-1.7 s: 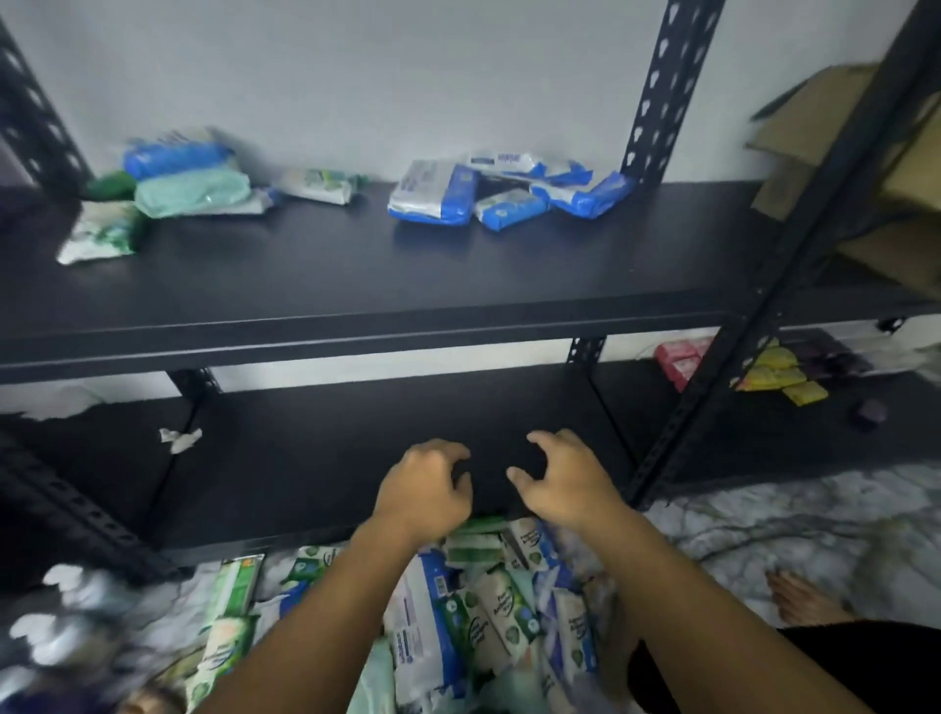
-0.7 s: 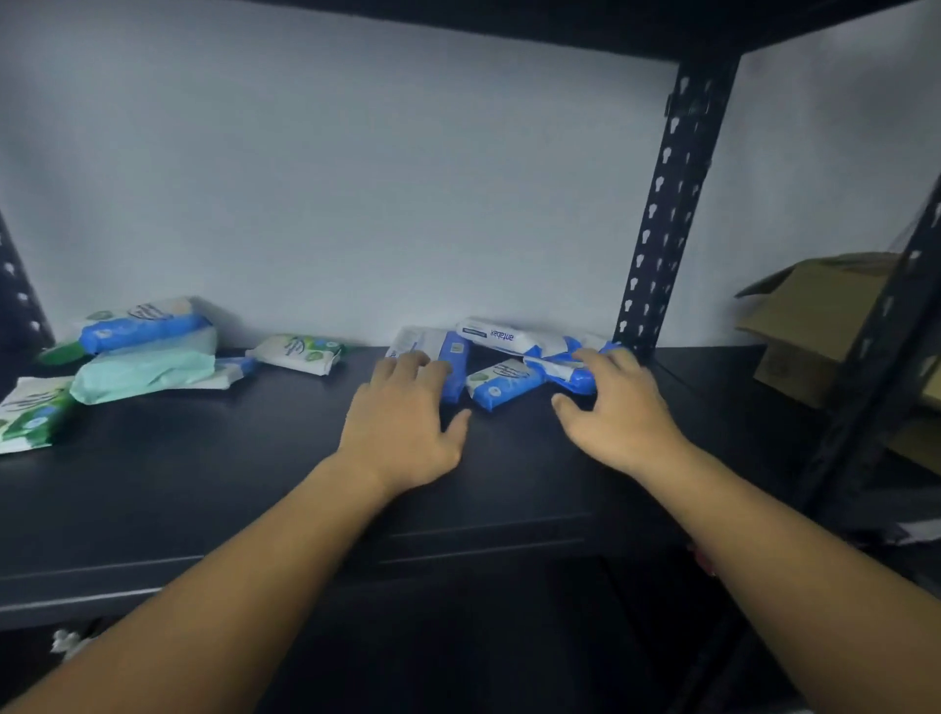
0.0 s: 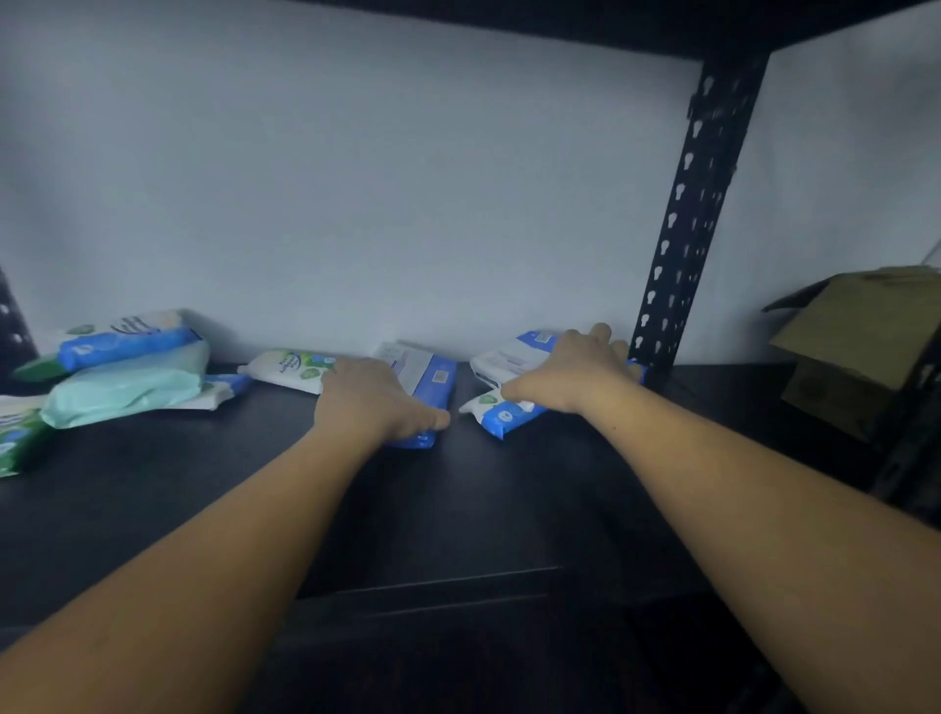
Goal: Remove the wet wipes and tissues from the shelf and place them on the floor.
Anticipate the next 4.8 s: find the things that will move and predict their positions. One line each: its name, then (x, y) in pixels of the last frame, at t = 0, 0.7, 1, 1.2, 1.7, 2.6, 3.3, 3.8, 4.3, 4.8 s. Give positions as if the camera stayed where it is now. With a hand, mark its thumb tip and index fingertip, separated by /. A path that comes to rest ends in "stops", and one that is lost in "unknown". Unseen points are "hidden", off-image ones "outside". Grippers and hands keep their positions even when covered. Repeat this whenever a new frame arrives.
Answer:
large blue Antabax wipes pack: (416, 386) (366, 668) outside outside outside outside stops
large blue Antabax wipes pack: (526, 358) outside outside outside outside outside stops
large blue Antabax wipes pack: (596, 390) (596, 390) (596, 390) (596, 390) (596, 390) (596, 390) (583, 377) (582, 395) (403, 370) (310, 403)
mint green wipes pack: (126, 389) (126, 389) (126, 389) (126, 389) (126, 389) (126, 389) (126, 389) (126, 389) (126, 389) (162, 381)
left hand: (446, 418)/(380, 387) outside/(303, 701) outside outside outside outside (443, 398)/(449, 368) (428, 392)/(418, 354) (250, 348)/(220, 323) (200, 377)/(111, 365)
right hand: (506, 394)/(559, 354) outside/(816, 637) outside outside outside (600, 658)/(590, 654) (562, 373)/(609, 363) (545, 379)/(590, 377) (367, 380)/(409, 320) (278, 423)/(357, 375)

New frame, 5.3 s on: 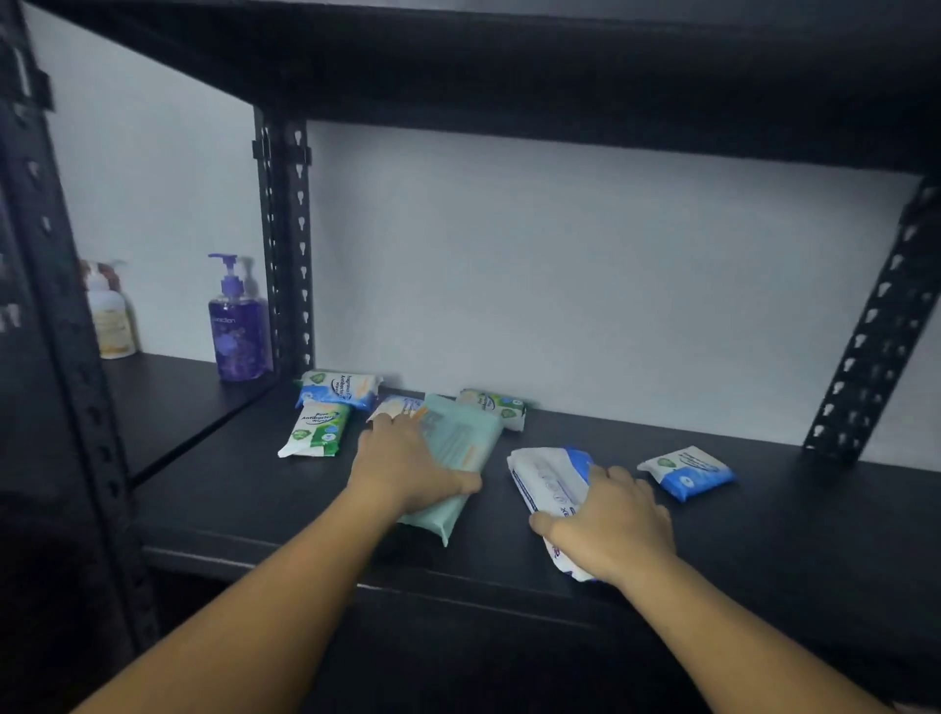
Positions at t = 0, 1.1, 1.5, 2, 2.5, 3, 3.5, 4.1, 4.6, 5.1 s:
large blue Antabax wipes pack: (559, 498) outside outside outside stops
mint green wipes pack: (448, 459) outside outside outside stops
small blue and white wipes pack: (687, 471) (687, 471) (687, 471) (687, 471) (687, 471) (604, 450) (521, 388) (491, 396) (460, 428) (511, 550)
small green and white wipes pack: (496, 408) (496, 408) (496, 408) (496, 408) (496, 408) (496, 408) (496, 408) (474, 408) (440, 437) (485, 556)
small blue and white wipes pack: (394, 409) (394, 409) (394, 409) (394, 409) (394, 409) (394, 409) (432, 416) (435, 416) (317, 411) (351, 504)
small green and white wipes pack: (315, 430) (315, 430) (315, 430) (315, 430) (315, 430) (315, 430) (315, 430) (315, 430) (339, 427) (390, 511)
left hand: (482, 477)/(414, 432) outside outside outside (523, 497)/(537, 475) (492, 469)/(503, 454) (420, 428)/(425, 404) (442, 427)/(415, 406) (357, 431)/(282, 429) (337, 552)/(320, 516)
right hand: (532, 510)/(583, 470) outside outside outside (657, 481)/(668, 456) (597, 461)/(586, 445) (512, 409)/(525, 355) (481, 418)/(501, 408) (451, 452)/(477, 444) (504, 579)/(544, 583)

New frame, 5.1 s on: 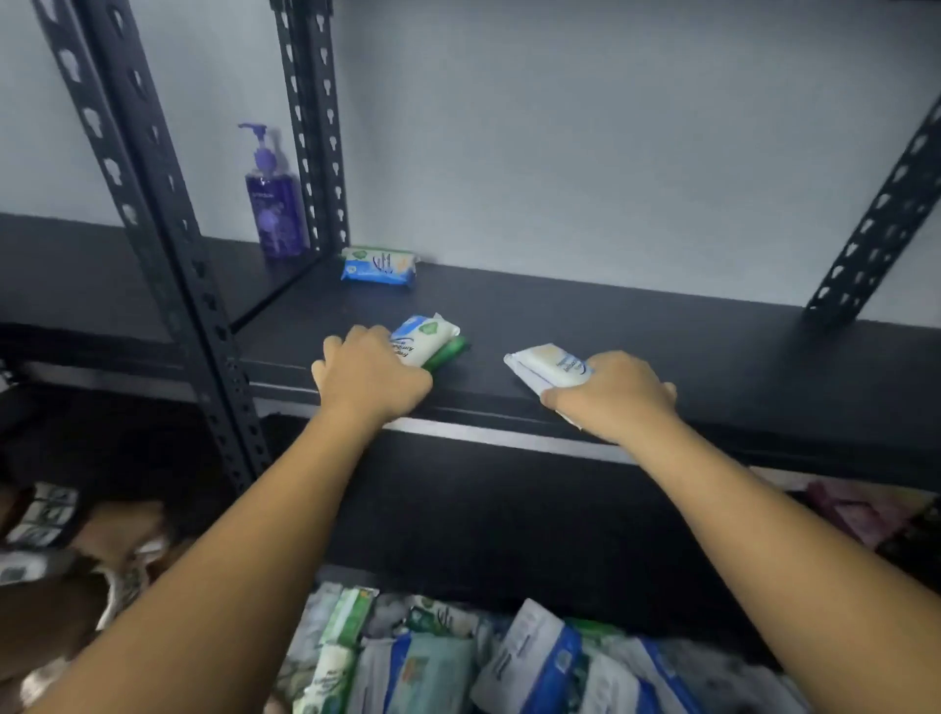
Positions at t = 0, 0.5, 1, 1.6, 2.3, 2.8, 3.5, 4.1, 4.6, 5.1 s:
small blue and white wipes pack: (556, 365) (615, 630) (589, 688) (594, 678) (605, 679) stops
small green and white wipes pack: (531, 377) (590, 638) outside stops
small blue and white wipes pack: (421, 339) (481, 623) (460, 666) (374, 673) (367, 688) stops
small green and white wipes pack: (447, 350) (507, 632) (494, 705) stops
small blue and white wipes pack: (379, 266) (379, 266) (379, 266) (379, 266) (379, 266) (379, 266) (435, 287) (493, 315) outside outside
small green wipes pack: hidden hidden hidden hidden hidden hidden (389, 256) (402, 293) outside outside
left hand: (412, 375)/(392, 352) (496, 686)/(470, 649) (481, 694)/(439, 665) outside (390, 518)/(409, 493) (326, 294)/(343, 269) (364, 264)/(366, 243) (407, 312)/(379, 312) outside outside
right hand: (548, 390)/(579, 394) (599, 652)/(613, 664) (580, 710)/outside (577, 712)/(603, 669) (505, 521)/(500, 484) (410, 285)/(408, 253) (435, 285)/(454, 279) (483, 323)/(518, 341) outside outside

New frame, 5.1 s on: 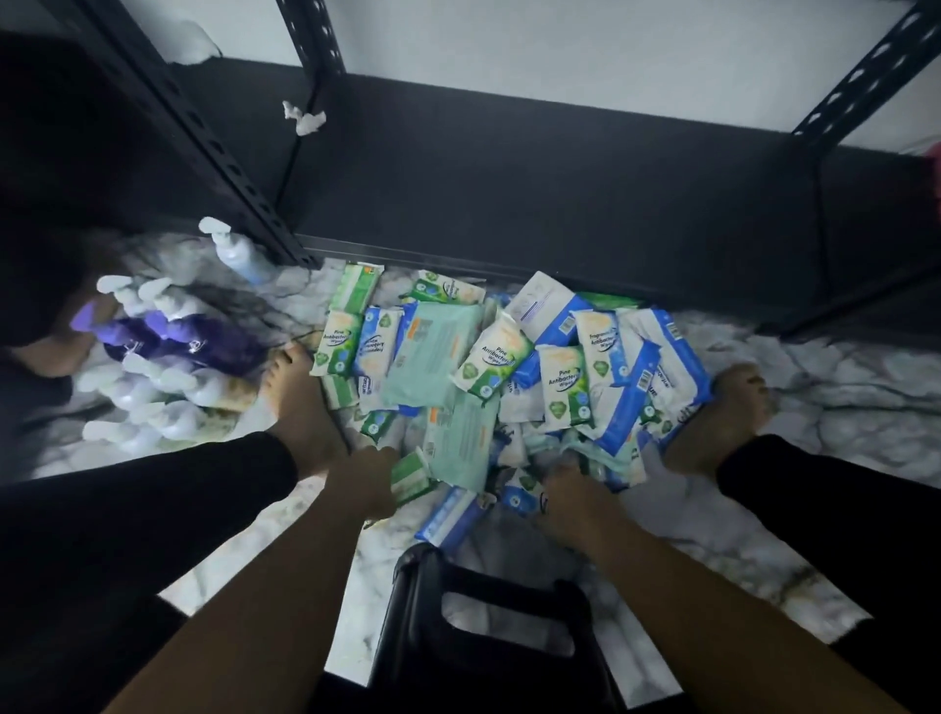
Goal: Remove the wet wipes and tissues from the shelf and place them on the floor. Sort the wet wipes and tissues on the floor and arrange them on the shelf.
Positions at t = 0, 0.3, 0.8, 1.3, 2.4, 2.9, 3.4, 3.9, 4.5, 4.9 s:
large blue Antabax wipes pack: (545, 312) (545, 312) (545, 312) (545, 312) (550, 311) (548, 308) (517, 319) (495, 379) (527, 364) (531, 378)
large blue Antabax wipes pack: (625, 395) (625, 395) (625, 395) (625, 395) (629, 366) (658, 357) (638, 387) (596, 396) (603, 374) (601, 368)
small blue and white wipes pack: (523, 492) (530, 489) (543, 497) stops
left hand: (389, 496)/(387, 463) (402, 503)/(379, 470) (439, 410)/(408, 399) (460, 397)/(413, 357) (569, 358)/(507, 303) (565, 336)/(515, 315) (494, 315)/(519, 323) (485, 367)/(503, 382) (502, 385)/(487, 381) (491, 397)/(553, 338)
right hand: (540, 508)/(550, 498) (557, 495)/(556, 476) (597, 441)/(637, 442) (563, 429)/(632, 436) (589, 383)/(650, 385) (637, 379)/(680, 375) (670, 358)/(625, 380) (619, 387)/(593, 395) (602, 393)/(643, 367) (571, 408)/(634, 358)

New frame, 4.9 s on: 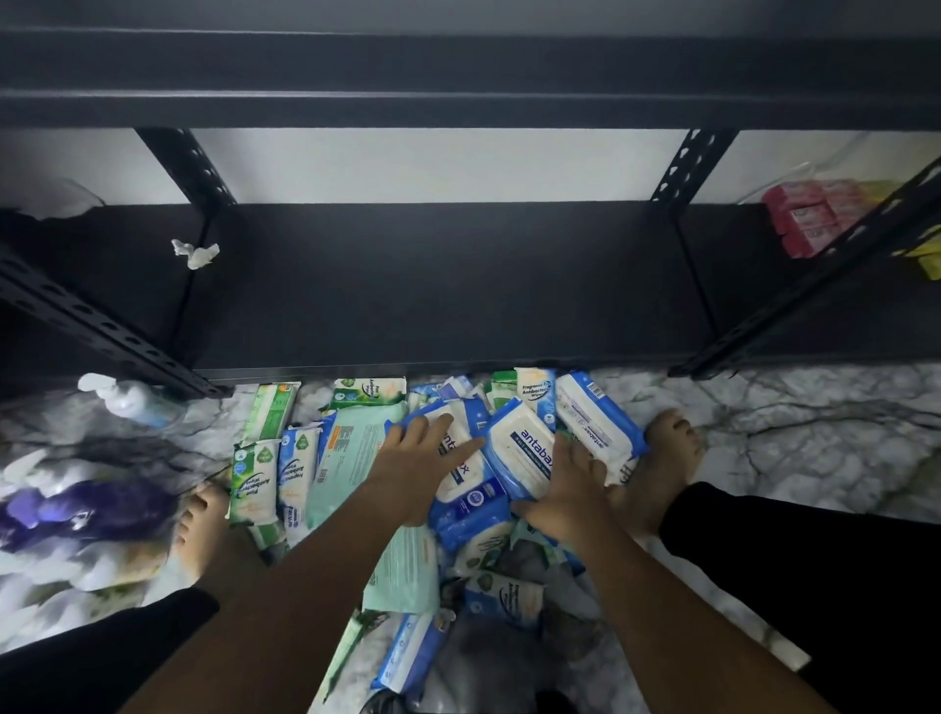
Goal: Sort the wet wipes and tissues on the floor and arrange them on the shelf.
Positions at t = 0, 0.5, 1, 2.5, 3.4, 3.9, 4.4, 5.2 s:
large blue Antabax wipes pack: (459, 478) (379, 347) (296, 333) (270, 246) stops
large blue Antabax wipes pack: (526, 452) (492, 354) (395, 327) (375, 245) stops
mint green wipes pack: (350, 461) (350, 461) (350, 461) (350, 461) (350, 461) (357, 466) (355, 467) (386, 487)
mint green wipes pack: (403, 571) (403, 571) (403, 571) (403, 571) (403, 571) (407, 538) (407, 524) (491, 498)
left hand: (424, 505)/(474, 431) (386, 396)/(371, 334) (299, 362)/(292, 300) (297, 264)/(280, 228) (369, 457)/(336, 440) (372, 520)/(306, 474) (371, 517)/(333, 490) (363, 478)/(399, 487)
right hand: (507, 500)/(558, 432) (506, 393)/(518, 343) (414, 360)/(410, 308) (372, 283)/(358, 242) (478, 492)/(481, 479) (374, 565)/(431, 533) (357, 576)/(430, 530) (482, 537)/(475, 513)

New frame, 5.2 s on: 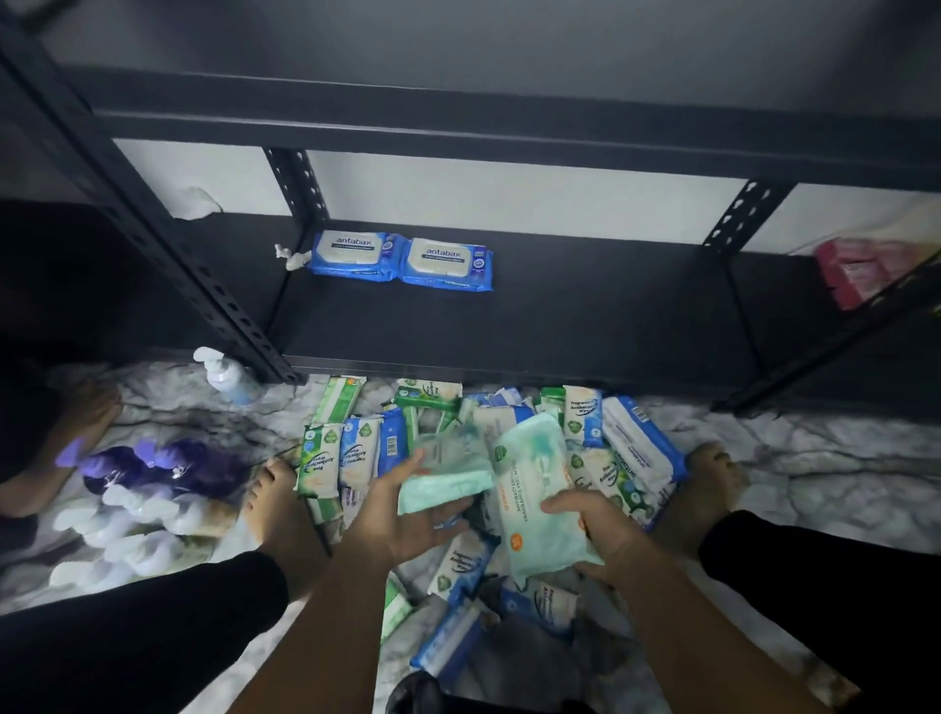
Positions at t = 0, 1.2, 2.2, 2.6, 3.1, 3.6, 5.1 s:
mint green wipes pack: (447, 471) (457, 470) (474, 486) (521, 382) (552, 345) (574, 315) (584, 268)
mint green wipes pack: (540, 495) (542, 479) (571, 458) (647, 393) (667, 362) (676, 324) (679, 277)
left hand: (433, 457)/(459, 473) (448, 497)/(463, 416) (451, 505)/(462, 431) (520, 415)/(504, 352) (563, 375)/(568, 344) (583, 340)/(588, 311) (497, 442)/(495, 424)
right hand: (536, 520)/(526, 505) (564, 519)/(533, 437) (558, 494)/(590, 439) (631, 430)/(660, 377) (655, 417)/(653, 370) (651, 363)/(660, 318) (617, 453)/(643, 423)

